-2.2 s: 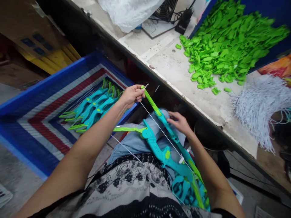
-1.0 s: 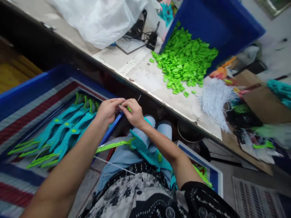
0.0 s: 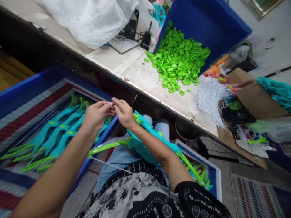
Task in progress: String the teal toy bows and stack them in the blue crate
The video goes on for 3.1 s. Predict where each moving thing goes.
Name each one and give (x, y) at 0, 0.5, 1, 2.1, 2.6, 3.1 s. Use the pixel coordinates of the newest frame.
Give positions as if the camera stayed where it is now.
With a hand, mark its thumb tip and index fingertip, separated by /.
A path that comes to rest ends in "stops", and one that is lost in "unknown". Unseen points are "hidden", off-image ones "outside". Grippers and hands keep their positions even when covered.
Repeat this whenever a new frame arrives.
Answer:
teal and green toy bow: (158, 136) (145, 141) (144, 141) (158, 139) (155, 131) (64, 139)
teal and green toy bow: (154, 160) (154, 160) (154, 160) (159, 160) (154, 140) (58, 152)
left hand: (114, 105)/(111, 106) (116, 108)/(115, 107) (117, 110)/(118, 111) (151, 150)/(155, 144) (152, 130)/(153, 128) (53, 155)/(53, 145)
right hand: (114, 105)/(109, 100) (114, 105)/(112, 108) (118, 108)/(117, 110) (160, 139)/(155, 132) (160, 121)/(160, 120) unknown

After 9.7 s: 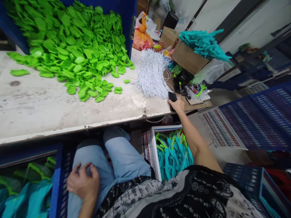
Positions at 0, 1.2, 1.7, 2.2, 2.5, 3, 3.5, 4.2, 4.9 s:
right hand: (169, 100)/(178, 96) (184, 105)/(183, 102) (181, 106)/(180, 102) (178, 107)/(178, 103) (183, 105)/(184, 102) (185, 106)/(184, 103) (182, 101)/(182, 98) (184, 105)/(183, 101) (182, 107)/(180, 104)

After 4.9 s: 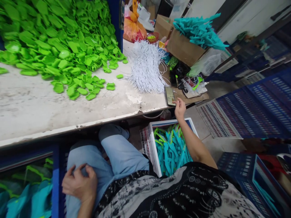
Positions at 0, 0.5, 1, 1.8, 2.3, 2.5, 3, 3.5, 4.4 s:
right hand: (178, 101)/(177, 98) (176, 102)/(174, 99) (180, 97)/(178, 94) (178, 92)/(178, 89) (178, 91)/(176, 88) (177, 90)/(176, 87) (178, 91)/(177, 88) stops

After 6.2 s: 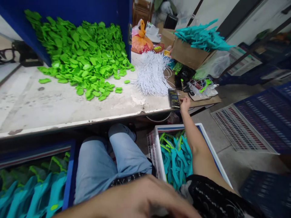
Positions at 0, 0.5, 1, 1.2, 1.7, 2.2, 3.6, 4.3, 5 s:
left hand: (159, 191)/(164, 181) (95, 155)/(92, 149) (95, 147)/(89, 148) stops
right hand: (185, 98)/(184, 97) (183, 95)/(183, 91) (180, 94)/(180, 88) (179, 95)/(179, 89) (181, 95)/(181, 90) (180, 94)/(180, 88) (181, 96)/(181, 91) (181, 99)/(180, 95) (181, 100)/(180, 96)

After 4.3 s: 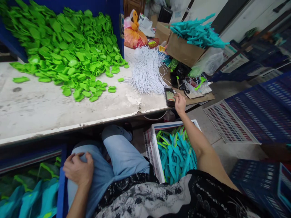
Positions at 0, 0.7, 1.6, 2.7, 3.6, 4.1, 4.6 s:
right hand: (177, 97)/(176, 93) (177, 99)/(176, 95) (177, 100)/(176, 95) (177, 104)/(176, 100) stops

